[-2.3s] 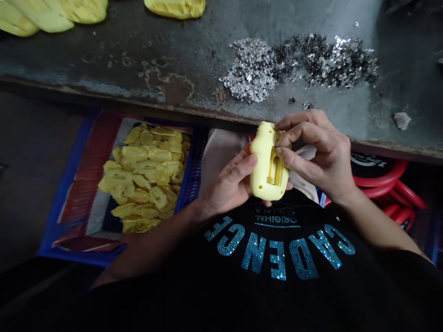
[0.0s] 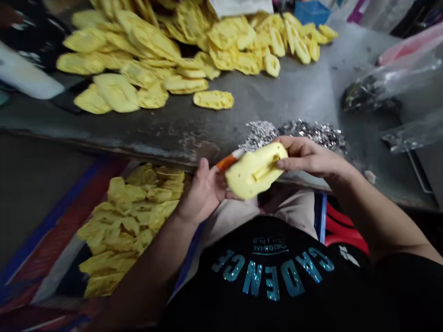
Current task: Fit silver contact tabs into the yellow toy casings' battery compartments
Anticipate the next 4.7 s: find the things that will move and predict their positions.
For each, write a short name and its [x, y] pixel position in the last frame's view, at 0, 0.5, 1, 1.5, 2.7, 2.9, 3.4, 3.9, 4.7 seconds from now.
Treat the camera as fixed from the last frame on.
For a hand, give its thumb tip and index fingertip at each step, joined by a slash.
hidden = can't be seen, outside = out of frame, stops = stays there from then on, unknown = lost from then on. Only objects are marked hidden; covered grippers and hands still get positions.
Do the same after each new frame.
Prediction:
yellow toy casing: [256, 171] [273, 205] [265, 197] [272, 196] [280, 200] [277, 200] [274, 203] [286, 204] [282, 231]
silver contact tab: hidden hidden hidden hidden hidden hidden [324, 175] [316, 175] [290, 200]
left hand: [219, 161]/[241, 161] [265, 178]/[280, 193] [258, 177]/[271, 184] [260, 180]/[276, 184] [270, 183]/[281, 188] [266, 183]/[281, 187] [263, 185]/[277, 189] [274, 186]/[290, 191] [275, 196]/[301, 206]
right hand: [270, 170]/[266, 162] [311, 169]/[308, 169] [308, 169]/[303, 171] [315, 160]/[311, 158] [310, 161]/[305, 157] [309, 161]/[305, 161] [333, 176]/[328, 176] [319, 179]/[316, 179] [296, 206]/[289, 204]

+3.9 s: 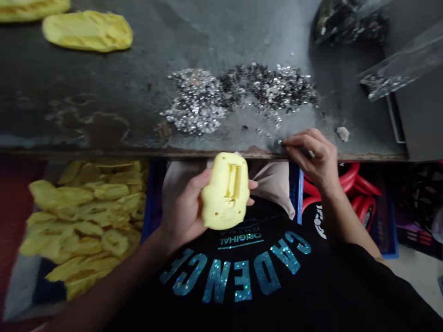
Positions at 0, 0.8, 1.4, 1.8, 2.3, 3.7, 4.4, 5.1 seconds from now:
yellow toy casing: [226, 191] [227, 218] [230, 225] [229, 223] [231, 219] hidden [218, 210] [223, 217]
silver contact tab: [280, 142] [234, 183] [238, 191] hidden hidden hidden hidden hidden
left hand: [215, 167]/[245, 168] [214, 182]/[254, 187] [223, 189]/[256, 197] [215, 188]/[261, 190] [219, 202]/[251, 178] unknown
right hand: [284, 147]/[281, 147] [242, 190]/[234, 189] [251, 199]/[234, 197] [255, 192]/[233, 192] [243, 198]/[234, 186] [273, 139]/[274, 134] [239, 194]/[235, 193] [241, 204]/[236, 207]

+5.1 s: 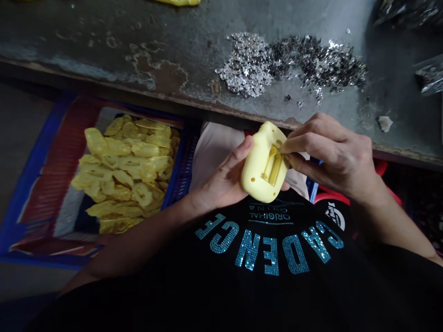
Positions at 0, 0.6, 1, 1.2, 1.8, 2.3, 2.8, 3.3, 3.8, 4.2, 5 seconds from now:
yellow toy casing: [265, 163] [265, 158] [261, 158] [264, 158] [265, 148] [224, 136] [217, 128] [232, 140] [254, 160] [260, 168] [257, 163]
left hand: [266, 140]/[282, 143] [259, 125]/[283, 141] [253, 124]/[279, 141] [253, 130]/[276, 137] [268, 174]/[269, 147] [212, 124]/[231, 118] [198, 103]/[231, 114] [219, 115]/[248, 125] [250, 118]/[286, 139] [257, 131]/[285, 148] [248, 122]/[282, 146]
right hand: [282, 156]/[278, 157] [283, 150]/[274, 148] [281, 153]/[271, 147] [282, 147]/[278, 128] [265, 147]/[272, 116] [259, 110]/[254, 101] [262, 92]/[259, 96] [272, 95]/[275, 104] [265, 143]/[273, 133] [258, 159]/[270, 142] [278, 157]/[262, 156]

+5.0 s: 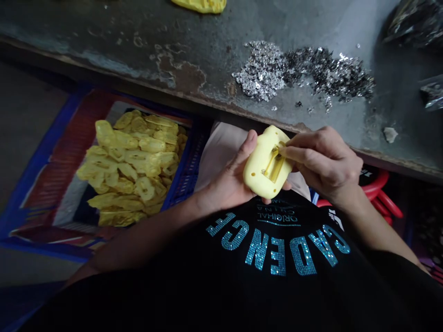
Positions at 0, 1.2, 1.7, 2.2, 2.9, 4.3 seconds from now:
yellow toy casing: [269, 163] [251, 132] hidden hidden hidden hidden
yellow toy casing: [199, 5] [199, 5] [199, 7] [235, 81] [271, 171] [254, 157]
left hand: [266, 124]/[293, 148] [245, 133]/[250, 140] [109, 154]/[132, 152] [218, 87]/[220, 67] [273, 149]/[279, 156] [259, 131]/[272, 150]
right hand: [289, 159]/[275, 156] [258, 128]/[254, 92] [205, 30]/outside [267, 54]/[232, 116] [295, 175]/[291, 162] [350, 125]/[343, 123]

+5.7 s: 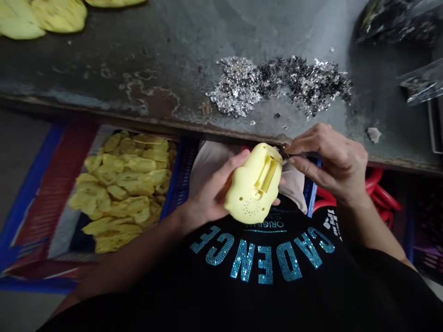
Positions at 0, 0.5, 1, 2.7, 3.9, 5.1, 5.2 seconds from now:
yellow toy casing: [254, 184] [255, 190] hidden [230, 161] [251, 186] [253, 180] [252, 179]
silver contact tab: [284, 152] [274, 162] hidden hidden hidden hidden hidden
right hand: [287, 159]/[284, 158] [279, 171]/[271, 170] [283, 171]/[266, 169] [265, 154]/[265, 150] [265, 180]/[266, 179] [275, 177]/[266, 173] [274, 178]/[261, 172]

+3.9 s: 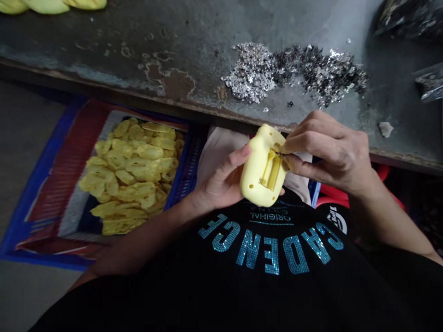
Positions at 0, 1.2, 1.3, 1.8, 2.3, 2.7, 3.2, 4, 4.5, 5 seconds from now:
yellow toy casing: [264, 167] [265, 162] [264, 160] [265, 164] [272, 164] [270, 166] [270, 166] [266, 163] [270, 167] [274, 168]
silver contact tab: [278, 154] [277, 149] [274, 148] hidden hidden hidden hidden [274, 150] [281, 153] [284, 161]
left hand: [256, 141]/[277, 152] [257, 139]/[277, 141] [254, 138]/[276, 140] [254, 142]/[276, 147] [268, 172]/[263, 125] [263, 160]/[269, 136] [265, 158]/[271, 141] [256, 144]/[279, 141] [260, 151]/[283, 147] [270, 161]/[273, 132]
right hand: [278, 160]/[279, 160] [286, 160]/[278, 155] [286, 161]/[274, 154] [292, 153]/[284, 151] [283, 158]/[283, 162] [288, 159]/[292, 160] [287, 157]/[287, 154] [288, 159]/[273, 156] [294, 163]/[279, 158] [285, 167]/[280, 137]

